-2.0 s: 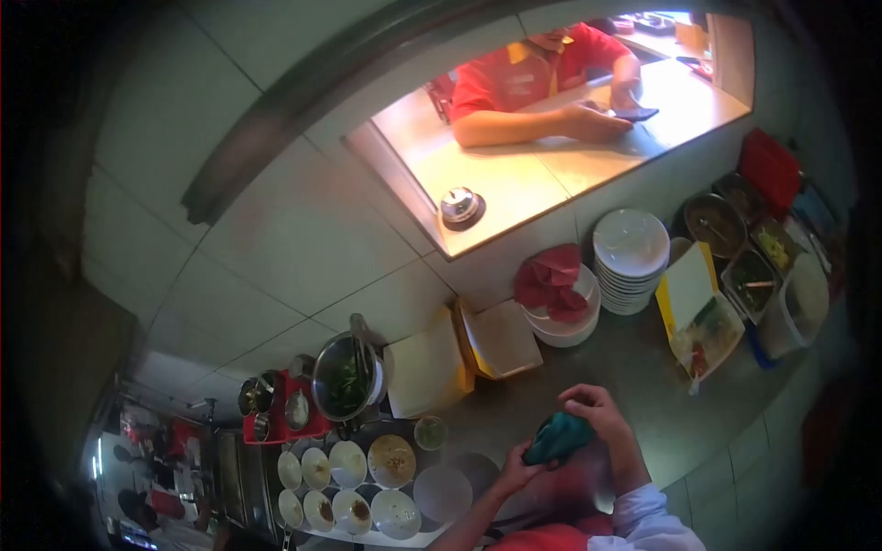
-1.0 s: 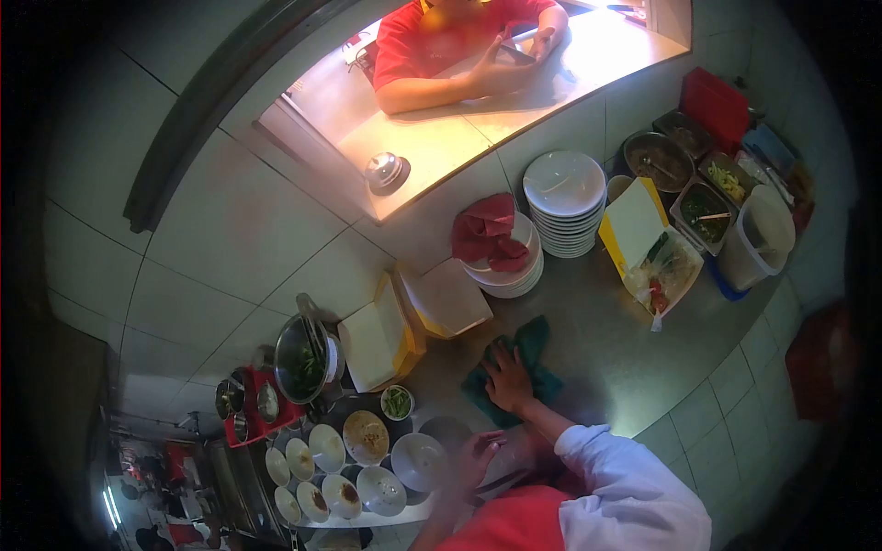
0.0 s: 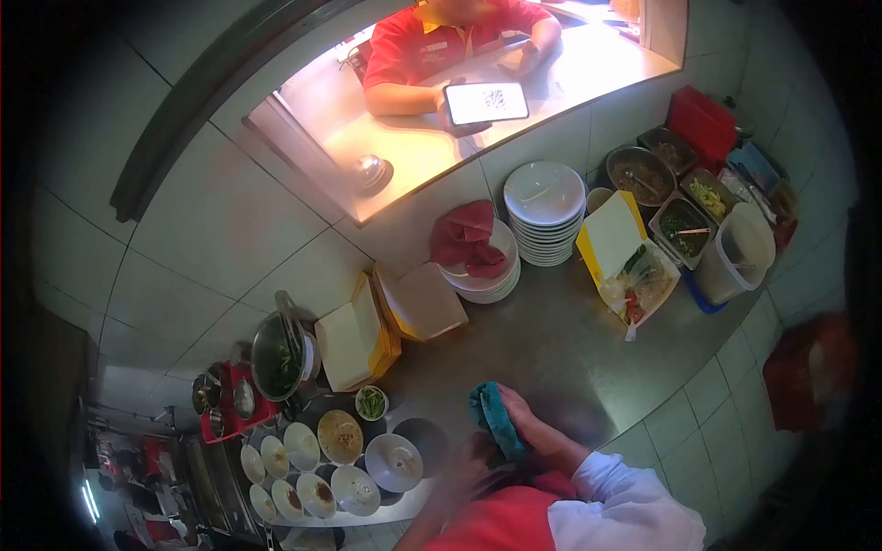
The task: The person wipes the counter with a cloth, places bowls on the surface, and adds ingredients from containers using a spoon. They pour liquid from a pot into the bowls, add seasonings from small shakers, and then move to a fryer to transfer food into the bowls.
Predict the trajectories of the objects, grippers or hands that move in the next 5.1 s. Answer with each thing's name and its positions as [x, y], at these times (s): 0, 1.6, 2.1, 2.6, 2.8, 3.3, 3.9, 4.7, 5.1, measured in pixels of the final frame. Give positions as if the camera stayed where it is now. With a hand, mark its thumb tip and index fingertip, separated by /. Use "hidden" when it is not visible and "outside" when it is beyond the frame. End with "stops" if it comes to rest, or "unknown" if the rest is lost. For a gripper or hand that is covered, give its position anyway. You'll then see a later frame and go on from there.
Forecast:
green cloth: [498, 419] [492, 378] [481, 372] [470, 365] [465, 362] [473, 459] [482, 412] stops
left hand: [493, 447]/[491, 439] [499, 453]/[492, 451] [505, 463]/[502, 461] [497, 473]/[499, 465] [493, 475]/[495, 467] [481, 468]/[464, 452] outside unknown
right hand: [491, 383]/[480, 386] [480, 358]/[480, 339] [481, 348]/[484, 330] [488, 336]/[494, 315] [469, 369]/[466, 345] [482, 461]/[472, 451] [472, 421]/[473, 417] [314, 484]/[310, 479] [314, 508]/[313, 505]

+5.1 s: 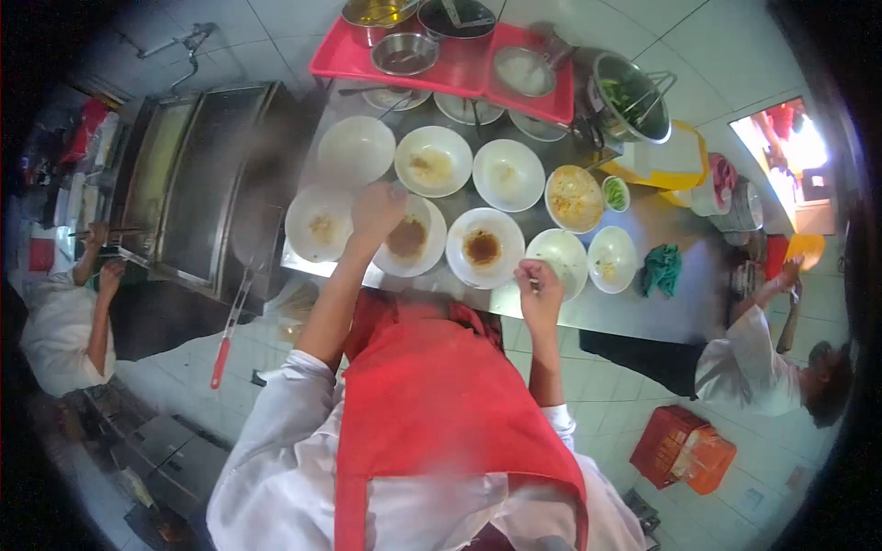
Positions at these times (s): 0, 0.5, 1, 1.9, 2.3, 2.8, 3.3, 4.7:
white bowl with oil and pepper: [433, 161] [436, 160] [415, 147] [434, 167] [433, 169] [429, 176] [443, 164] [433, 168]
metal spoon: [549, 65] [549, 65] [549, 65] [549, 65] [549, 65] [549, 65] [549, 65] [524, 63]
left hand: [405, 189]/[392, 191] [410, 168]/[401, 171] [382, 165]/[375, 173] [395, 177]/[384, 185] [387, 176]/[376, 184] [389, 184]/[384, 190] [407, 180]/[399, 186] [402, 174]/[397, 178]
right hand: [522, 269]/[524, 263] [519, 269]/[520, 263] [526, 259]/[526, 253] [516, 263]/[516, 256] [512, 262]/[511, 255] [508, 253]/[508, 249] [508, 248]/[508, 242] [533, 51]/[540, 42]

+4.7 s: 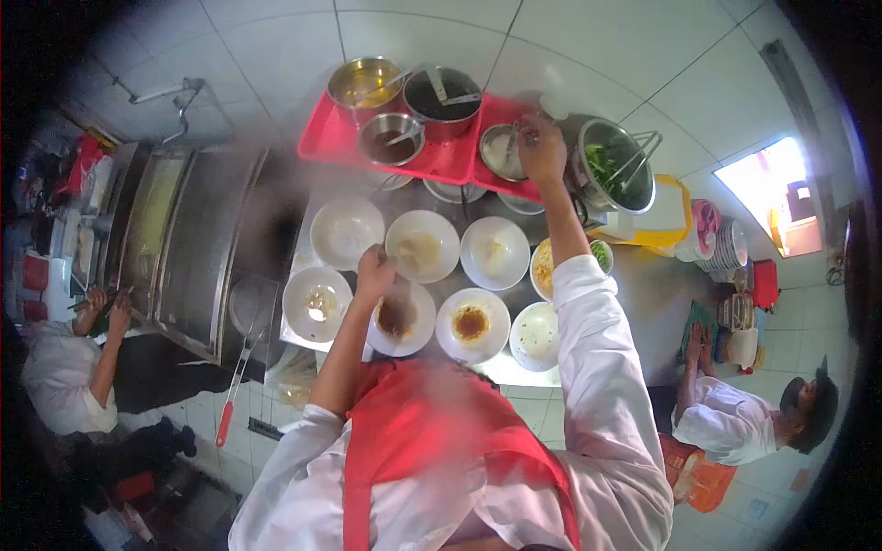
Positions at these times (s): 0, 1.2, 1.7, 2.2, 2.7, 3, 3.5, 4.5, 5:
small steel bowl of white seasoning: [506, 152] [514, 154] [511, 209] [468, 253] [475, 257] [460, 253] [434, 251] [328, 272] [290, 306]
metal spoon: [510, 143] [541, 166] [549, 214] [512, 255] [498, 263] [515, 257] [460, 250] [359, 251] [319, 280]
left hand: [392, 255]/[388, 259] [499, 158]/[492, 170] [482, 202]/[480, 208] [445, 249]/[442, 253] [452, 252]/[450, 255] [437, 252]/[435, 258] [408, 251]/[410, 256] [304, 284]/[307, 290] [272, 323]/[278, 324]
right hand: [518, 129]/[526, 118] [547, 160]/[550, 161] [559, 210]/[563, 209] [529, 256]/[527, 258] [508, 260]/[511, 261] [530, 259]/[531, 262] [468, 244]/[473, 244] [365, 244]/[370, 241] [321, 272]/[328, 267]

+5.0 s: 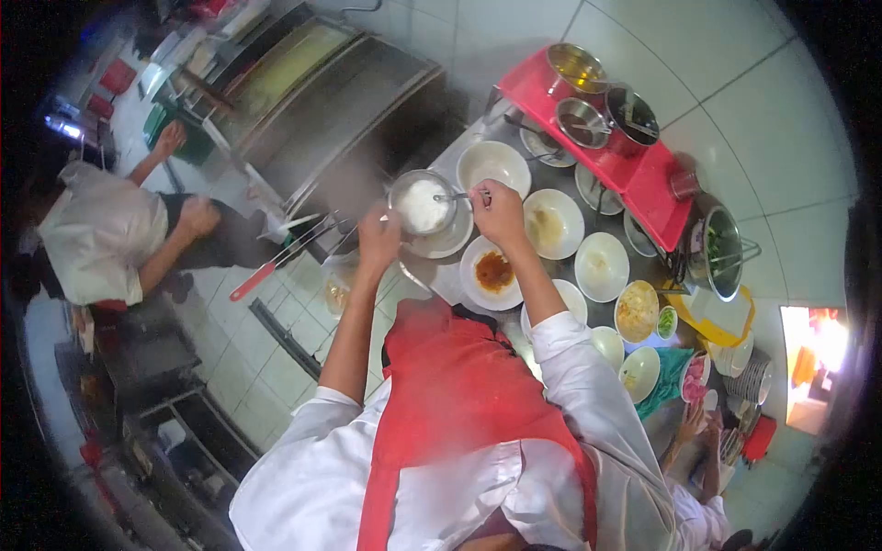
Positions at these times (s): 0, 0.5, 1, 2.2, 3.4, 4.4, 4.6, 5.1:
small steel bowl of white seasoning: [422, 202] [407, 208] [501, 205] [575, 192] [657, 199] stops
metal spoon: [459, 197] [442, 200] [666, 206] stops
white bowl with herb flecks: [606, 350] [606, 350] [606, 350] [594, 362] [588, 358] [595, 361] stops
left hand: [394, 207]/[396, 212] [375, 212]/[378, 224] [459, 193]/[458, 204] [540, 176]/[543, 181] [641, 180]/[633, 179] [591, 341]/[596, 327] [586, 343]/[593, 327] [592, 337]/[600, 324]
right hand: [472, 190]/[476, 190] [447, 198]/[453, 195] [583, 223]/[580, 214] [601, 388]/[596, 380] [603, 385]/[595, 380] [620, 393]/[617, 389] stops

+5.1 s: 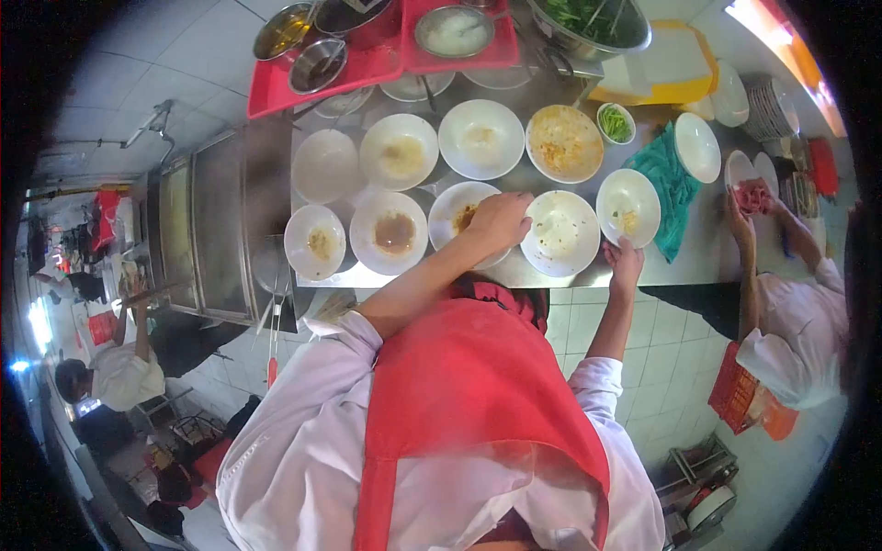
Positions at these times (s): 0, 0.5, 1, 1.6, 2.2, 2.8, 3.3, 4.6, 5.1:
white bowl with herb flecks: [560, 233] [563, 234] [564, 237] [552, 234] [555, 222] [551, 211] [570, 219] [590, 243] [587, 240]
white bowl with yellow crumbs: [628, 208] [629, 209] [641, 216] [604, 242] [617, 257] [597, 242] [596, 243] [590, 236] [588, 243]
left hand: [525, 216]/[527, 194] [549, 200]/[548, 184] [546, 200]/[547, 192] [543, 203]/[546, 196] [525, 196]/[526, 189] [514, 194]/[513, 188] [535, 202]/[537, 198] [561, 230]/[556, 226] [540, 191]/[543, 180]
right hand: [621, 232]/[620, 227] [625, 234]/[622, 228] [633, 242]/[628, 234] [608, 276]/[604, 267] [621, 284]/[615, 282] [597, 264]/[591, 261] [611, 261]/[588, 266] [612, 262]/[599, 255] [599, 266]/[600, 254]

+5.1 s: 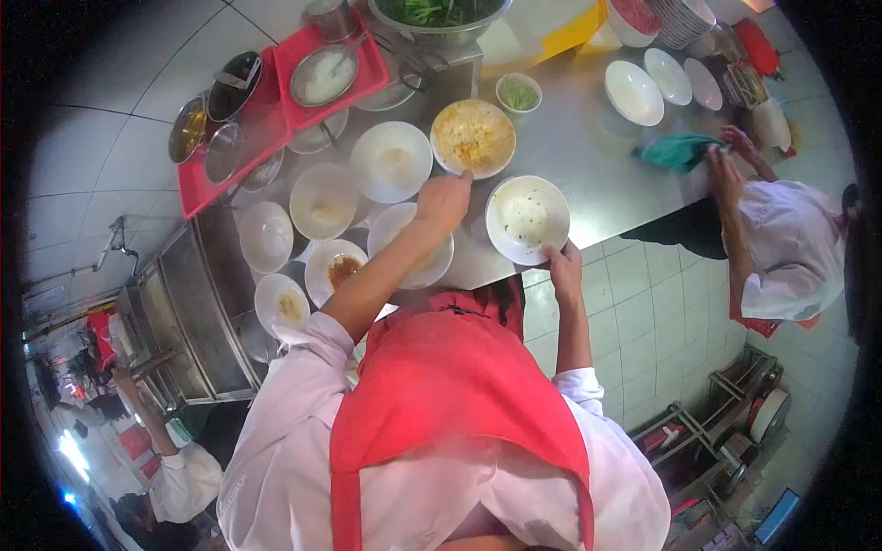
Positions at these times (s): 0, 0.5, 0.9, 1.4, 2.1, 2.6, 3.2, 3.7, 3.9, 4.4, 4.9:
white bowl with herb flecks: [528, 219] [555, 197] [489, 127] [462, 111] [455, 113] [427, 99] hidden hidden hidden hidden hidden
white bowl with yellow crumbs: [526, 223] [549, 200] [488, 132] [463, 116] [454, 118] [428, 104] hidden hidden hidden hidden hidden
bowl with orange food residue: [473, 139] [481, 194] stops
left hand: [462, 191]/[462, 178] [477, 192]/[468, 181] [383, 106]/[375, 116] [383, 95]/[367, 90] [372, 69]/[362, 68] [365, 79]/[362, 72] [369, 105]/[366, 95] [380, 89]/[388, 86] [384, 88]/[393, 90] [381, 102]/[374, 91] [249, 211]/[264, 225]
right hand: [548, 240]/[546, 227] [570, 229]/[563, 221] [518, 145]/[513, 142] [490, 123]/[487, 123] [482, 123]/[478, 121] [451, 98]/[449, 102] [444, 88]/[452, 84] [425, 93]/[425, 88] [435, 94]/[432, 84] [442, 117]/[446, 108] [284, 121]/[303, 120]

